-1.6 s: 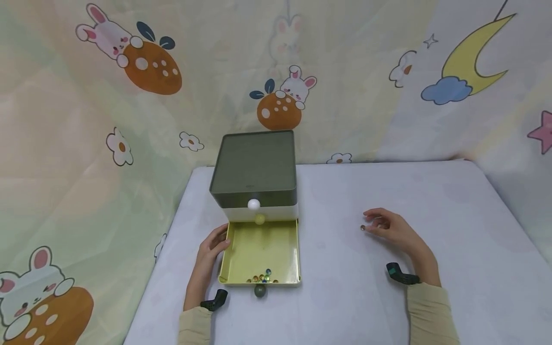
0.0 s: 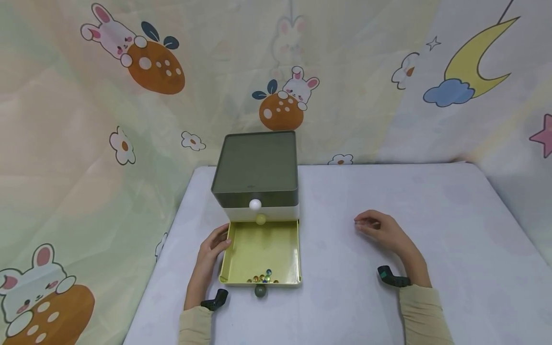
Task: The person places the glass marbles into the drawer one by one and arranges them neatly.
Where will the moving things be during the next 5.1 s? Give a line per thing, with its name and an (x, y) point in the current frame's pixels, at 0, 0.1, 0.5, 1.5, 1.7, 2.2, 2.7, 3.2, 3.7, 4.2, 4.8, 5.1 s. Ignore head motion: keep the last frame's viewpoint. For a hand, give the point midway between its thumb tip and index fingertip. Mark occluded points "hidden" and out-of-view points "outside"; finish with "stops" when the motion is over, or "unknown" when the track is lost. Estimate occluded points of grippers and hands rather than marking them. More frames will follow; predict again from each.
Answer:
amber glass marble: (356, 223) (353, 223) (336, 222) (297, 228) (290, 229) (276, 237) (273, 242) (271, 248) (267, 257) (262, 271) stops
left hand: (231, 234) (231, 234) (231, 234) (231, 234) (231, 233) (231, 233) (232, 234) (232, 233) (231, 233) (232, 233) (232, 233) (225, 222)
right hand: (360, 225) (356, 225) (339, 224) (297, 232) (289, 235) (276, 242) (272, 246) (278, 251) (274, 252) (266, 257) (261, 277) (260, 290)

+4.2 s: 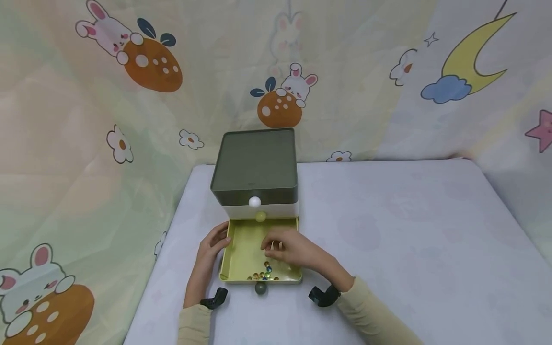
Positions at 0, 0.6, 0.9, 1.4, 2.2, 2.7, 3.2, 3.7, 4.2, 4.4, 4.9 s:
yellow-green drawer with dark green knob: (261, 251) (261, 251) (261, 251) (261, 251) (261, 251) (261, 251) (261, 248) (260, 243) (262, 237) (262, 232) (264, 226)
left hand: (232, 231) (232, 231) (225, 221) (207, 185) (217, 176) stops
right hand: (266, 254) (262, 274) (260, 287) (263, 298) (268, 303) (265, 294) (260, 288) (259, 284) (263, 272) (263, 264) (266, 246)

